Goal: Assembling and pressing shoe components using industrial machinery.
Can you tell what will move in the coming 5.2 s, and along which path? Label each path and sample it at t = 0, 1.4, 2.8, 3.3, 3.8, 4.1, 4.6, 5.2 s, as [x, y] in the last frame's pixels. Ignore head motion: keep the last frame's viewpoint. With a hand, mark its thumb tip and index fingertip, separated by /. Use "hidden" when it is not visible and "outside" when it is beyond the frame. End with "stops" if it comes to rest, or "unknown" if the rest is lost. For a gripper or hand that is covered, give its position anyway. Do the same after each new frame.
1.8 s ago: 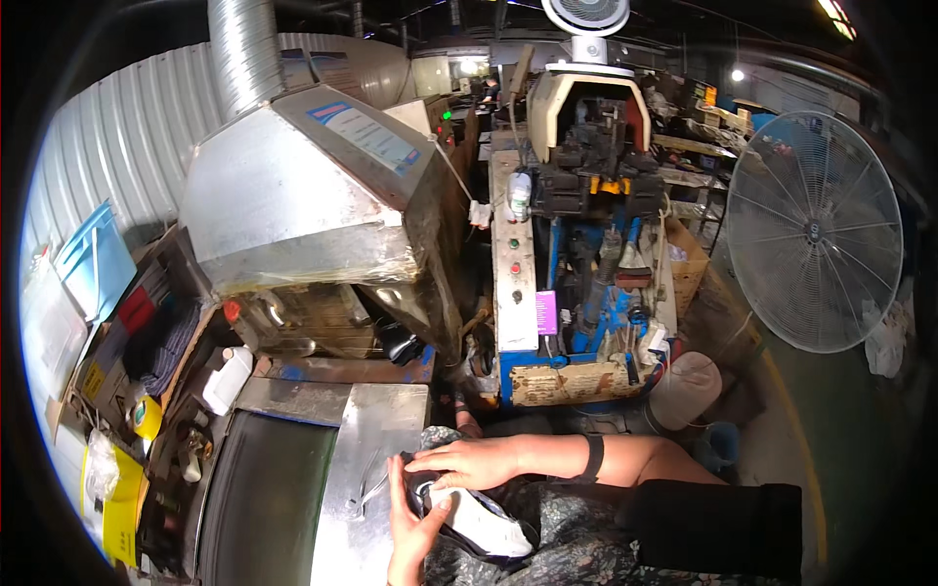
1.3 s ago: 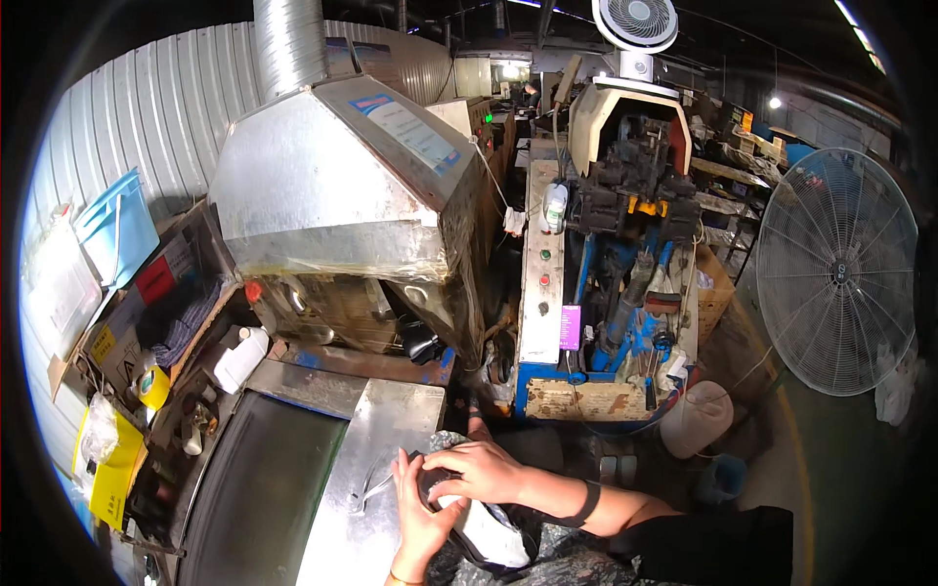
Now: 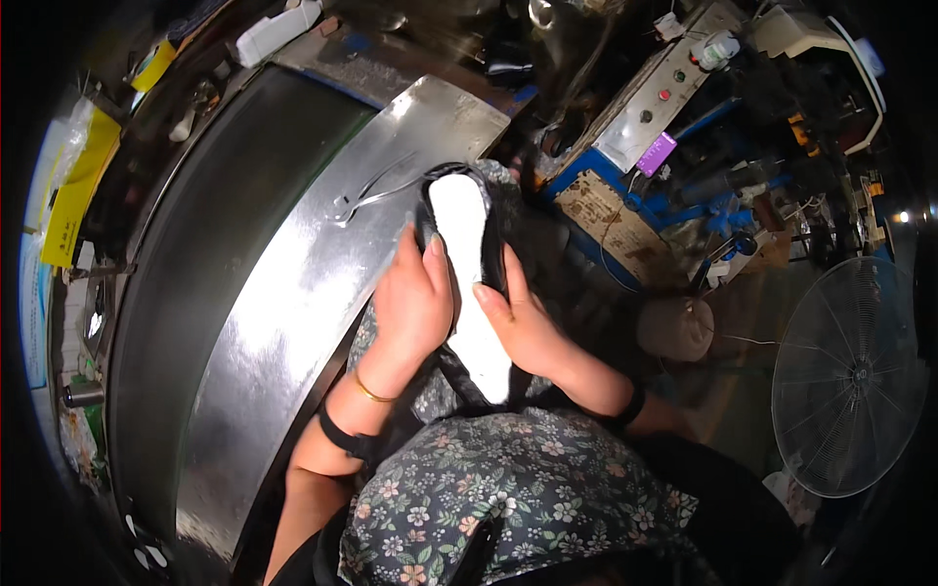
black shoe with white insole: [467, 281] [483, 300] [534, 345] [434, 60] [390, 32] stops
black leather shoe: [509, 62] [509, 62] [509, 62] [509, 62] [521, 74] [526, 80] [477, 75] hidden
left hand: [438, 233]/[413, 224] [493, 216]/[498, 192] [404, 217]/[386, 186] [401, 219]/[389, 193] [404, 224]/[392, 197] stops
right hand: [477, 294]/[505, 245] [495, 214]/[475, 200] [609, 317]/[588, 307] [463, 56]/[465, 51] [499, 80]/[506, 79] [538, 64]/[538, 80] [458, 49]/[481, 45] [455, 167]/[449, 159]

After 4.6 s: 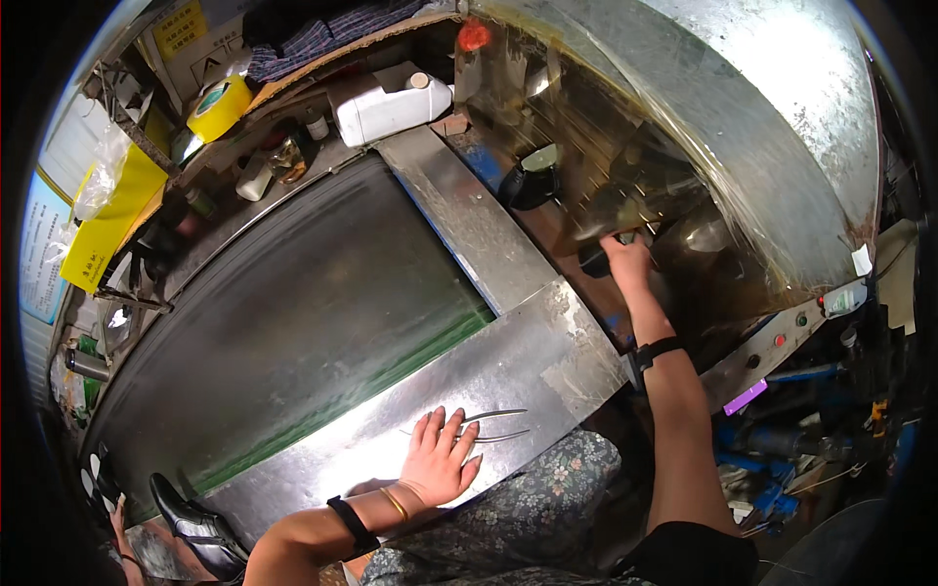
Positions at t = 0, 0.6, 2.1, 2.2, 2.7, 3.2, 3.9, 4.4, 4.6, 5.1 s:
black shoe with white insole: [199, 529] [199, 529] [199, 529] [199, 529] [199, 529] [199, 529] [199, 529] [216, 530] [218, 533] outside
left hand: [476, 461]/[473, 427] [476, 457]/[472, 424] [470, 435]/[463, 408] [470, 437]/[462, 409] [469, 441]/[463, 413] [467, 439]/[461, 412] [435, 469]/[426, 437] [190, 494]/[160, 489] [185, 489]/[160, 478] outside
right hand: [600, 232]/[624, 229] [557, 448]/[554, 429] [470, 551]/[473, 534] [467, 551]/[470, 533] [463, 549]/[465, 535] [465, 552]/[467, 537] [482, 547]/[484, 536] [492, 532]/[488, 524] [476, 535]/[476, 526] [548, 494]/[518, 467]

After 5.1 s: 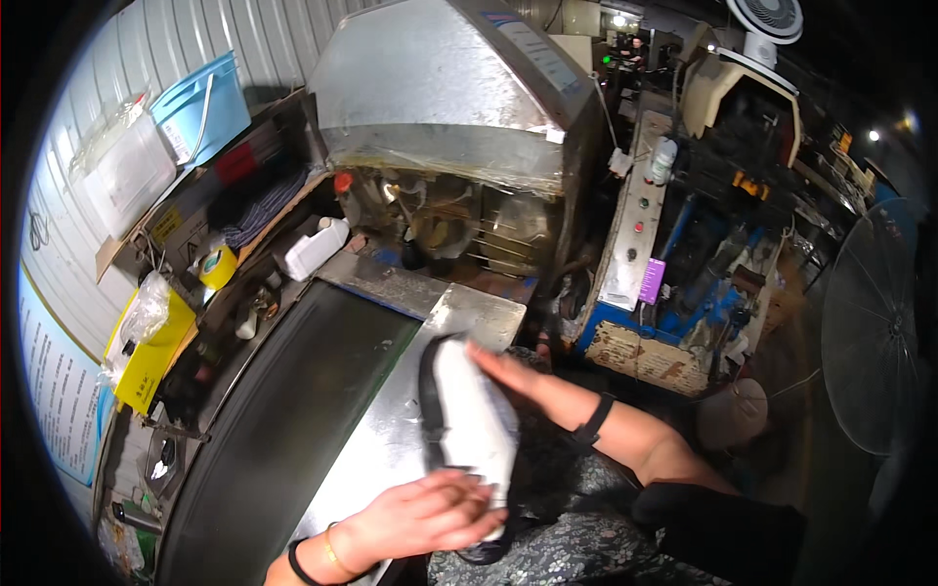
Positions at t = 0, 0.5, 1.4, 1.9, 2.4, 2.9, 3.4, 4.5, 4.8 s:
black shoe with white insole: [469, 437] [557, 446] [538, 443] [531, 429] [497, 435] [515, 445] [527, 445] [607, 466] [580, 450]
left hand: [461, 516]/[496, 511] [506, 359]/[520, 364] [517, 406]/[498, 381] [514, 394]/[496, 371] [475, 410]/[459, 408] [471, 432]/[481, 417] [529, 399]/[529, 378] [592, 454]/[602, 406] [453, 407]/[439, 388]
right hand: [470, 348]/[462, 364] [539, 414]/[535, 380] [558, 419]/[541, 432] [544, 422]/[542, 411] [514, 447]/[533, 408] [539, 459]/[551, 415] [535, 379]/[515, 370] [640, 422]/[620, 424] [625, 407]/[602, 410]

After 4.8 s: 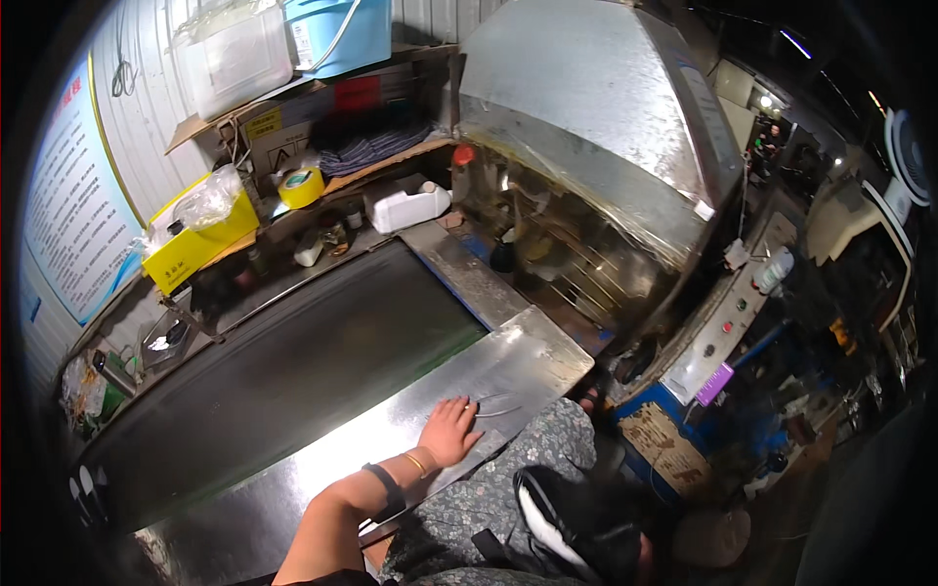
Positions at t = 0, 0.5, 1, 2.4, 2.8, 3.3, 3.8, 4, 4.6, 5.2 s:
black shoe with white insole: [579, 527] [592, 296] hidden hidden hidden hidden hidden hidden hidden hidden
left hand: [480, 428]/[475, 404] [488, 431]/[481, 402] [495, 431]/[485, 400] [462, 429]/[461, 403] stops
right hand: [639, 504]/[617, 496] [608, 283]/[610, 279] [513, 403]/[508, 397] [529, 506]/[585, 445] [557, 508]/[600, 451] [521, 455]/[523, 442] [529, 453]/[531, 434] [524, 454]/[528, 431] [529, 458]/[537, 430] [530, 460]/[536, 433]

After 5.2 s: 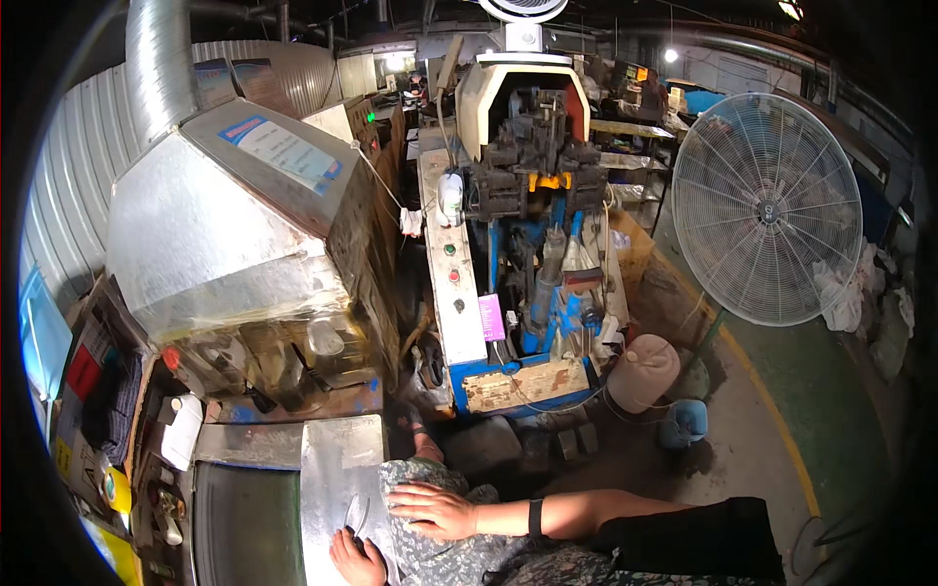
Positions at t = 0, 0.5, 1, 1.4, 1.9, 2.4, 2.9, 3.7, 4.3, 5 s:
black shoe with white insole: hidden hidden hidden hidden hidden hidden outside outside [383, 565] [455, 546]
left hand: [368, 541]/[347, 529] [367, 540]/[345, 529] [367, 541]/[344, 529] [365, 540]/[344, 528] [364, 537]/[342, 524] [359, 540]/[335, 527] outside outside outside/[376, 568] [434, 523]/[380, 492]
right hand: [412, 526]/[391, 509] [412, 525]/[391, 508] [681, 276]/[695, 236] [780, 238]/[802, 205] [799, 235]/[806, 194] [678, 309]/[684, 292] [424, 584]/[418, 582] outside/[405, 585] [334, 525]/[319, 490] [410, 517]/[387, 496]

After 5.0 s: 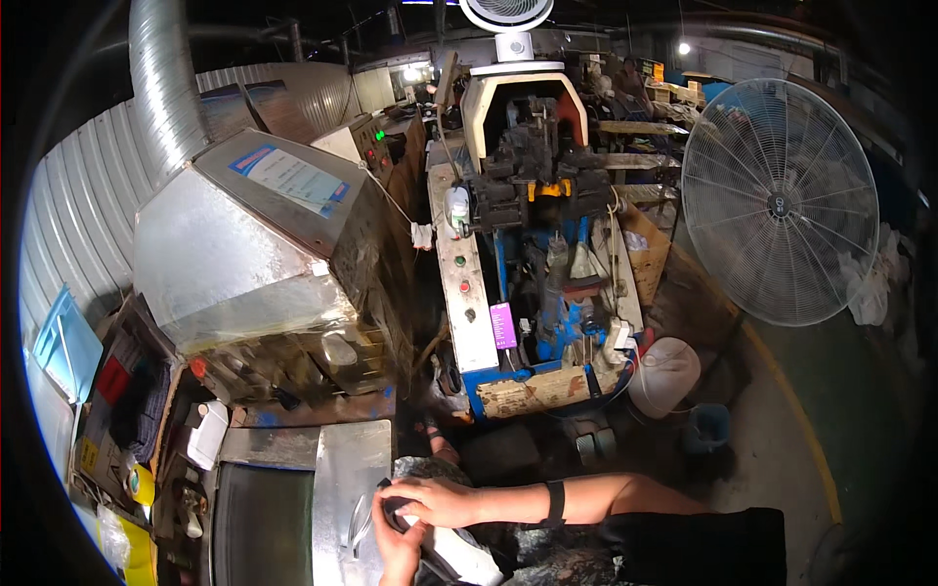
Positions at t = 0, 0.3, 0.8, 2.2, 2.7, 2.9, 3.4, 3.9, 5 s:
black shoe with white insole: [447, 545] [442, 535] [453, 542] [401, 536] [399, 539] [416, 549] [422, 558] [418, 566] [377, 388]
right hand: [404, 515]/[384, 494] [451, 519]/[451, 506] [445, 520]/[440, 506] [427, 555]/[435, 515] [422, 529]/[421, 503] [388, 494]/[372, 487] [379, 510]/[362, 505] [407, 528]/[377, 499] [418, 370]/[415, 368]

